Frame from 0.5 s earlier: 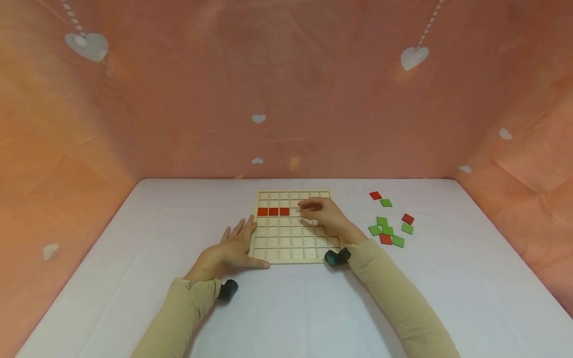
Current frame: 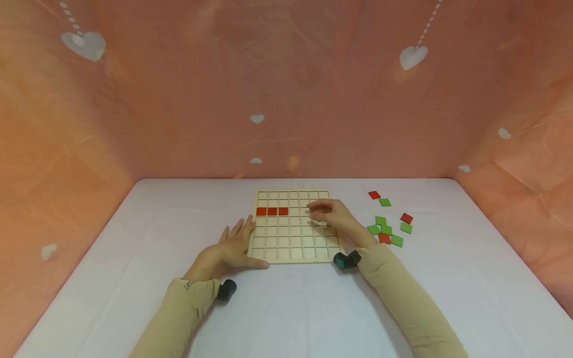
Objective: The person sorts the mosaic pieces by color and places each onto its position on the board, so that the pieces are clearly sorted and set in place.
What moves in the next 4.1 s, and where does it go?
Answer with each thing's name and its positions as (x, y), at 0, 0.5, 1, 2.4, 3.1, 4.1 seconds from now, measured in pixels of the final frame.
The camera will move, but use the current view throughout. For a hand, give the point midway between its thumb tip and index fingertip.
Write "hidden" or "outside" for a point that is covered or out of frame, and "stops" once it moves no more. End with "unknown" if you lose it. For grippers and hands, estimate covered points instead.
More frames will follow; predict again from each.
red square tile: (374, 195) (374, 195) (374, 195) (374, 195) (374, 195) (356, 209)
right hand: (306, 212) (317, 210) (330, 206) (365, 190) (366, 195) (350, 211)

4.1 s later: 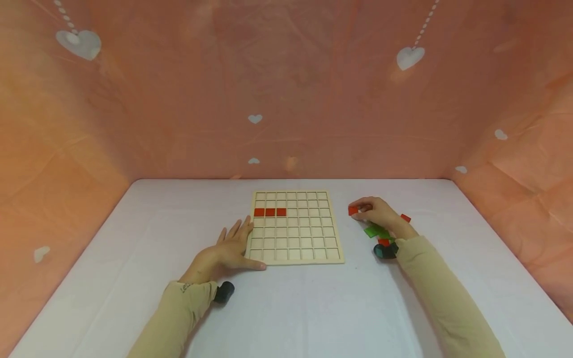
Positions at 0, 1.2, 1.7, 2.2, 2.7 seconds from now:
red square tile: (354, 210) (339, 209) (328, 209) (317, 209) (310, 209)
right hand: (348, 211) (332, 210) (322, 210) (311, 209) (303, 210)

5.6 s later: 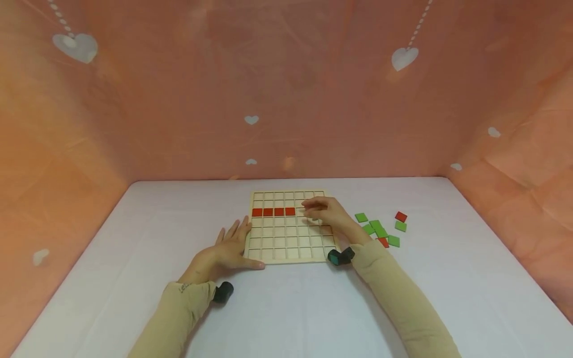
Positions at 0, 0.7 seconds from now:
right hand: (301, 209) (313, 210)

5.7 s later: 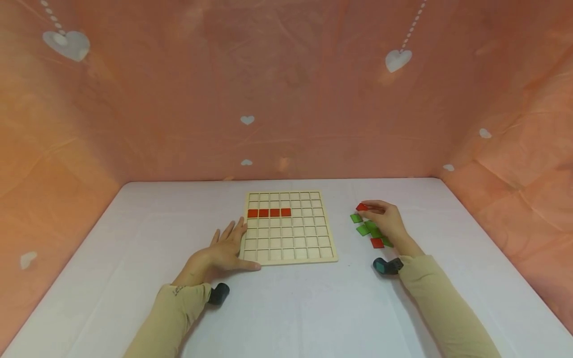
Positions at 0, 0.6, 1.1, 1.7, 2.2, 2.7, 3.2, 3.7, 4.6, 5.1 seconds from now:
red square tile: (362, 207) (350, 207) (340, 207) (329, 206) (319, 205) (309, 205) (301, 207) (297, 210) stops
right hand: (358, 207) (346, 207) (336, 207) (326, 206) (313, 206) (302, 206) (295, 207) (292, 210) (293, 212) (298, 210)

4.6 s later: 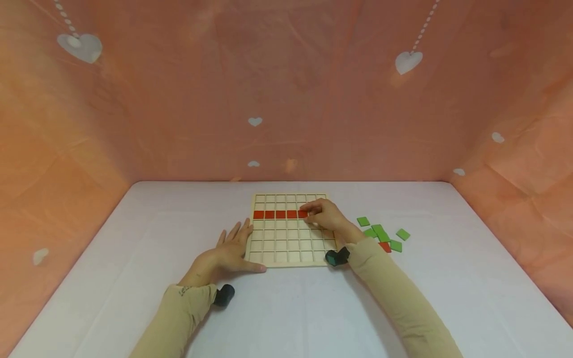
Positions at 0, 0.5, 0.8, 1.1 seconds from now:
right hand: (299, 214) (304, 212) (315, 211) (322, 213)

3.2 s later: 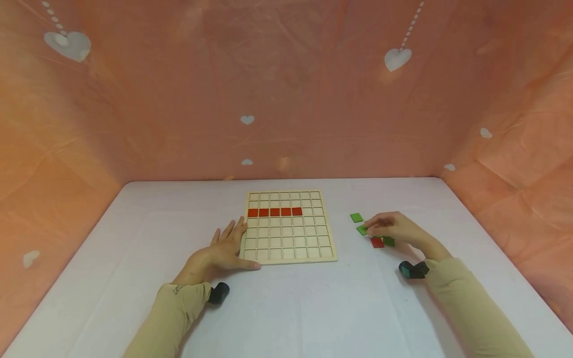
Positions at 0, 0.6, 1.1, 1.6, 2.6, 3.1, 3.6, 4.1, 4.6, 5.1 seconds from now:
red square tile: (377, 243) (376, 242) (376, 241) (373, 240) (359, 225) (346, 219) (338, 216) (329, 214) (323, 212) (314, 210)
right hand: (364, 231) (373, 239) (372, 242) (370, 242) (356, 227) (343, 221) (333, 219) (326, 216) (319, 213) (310, 211)

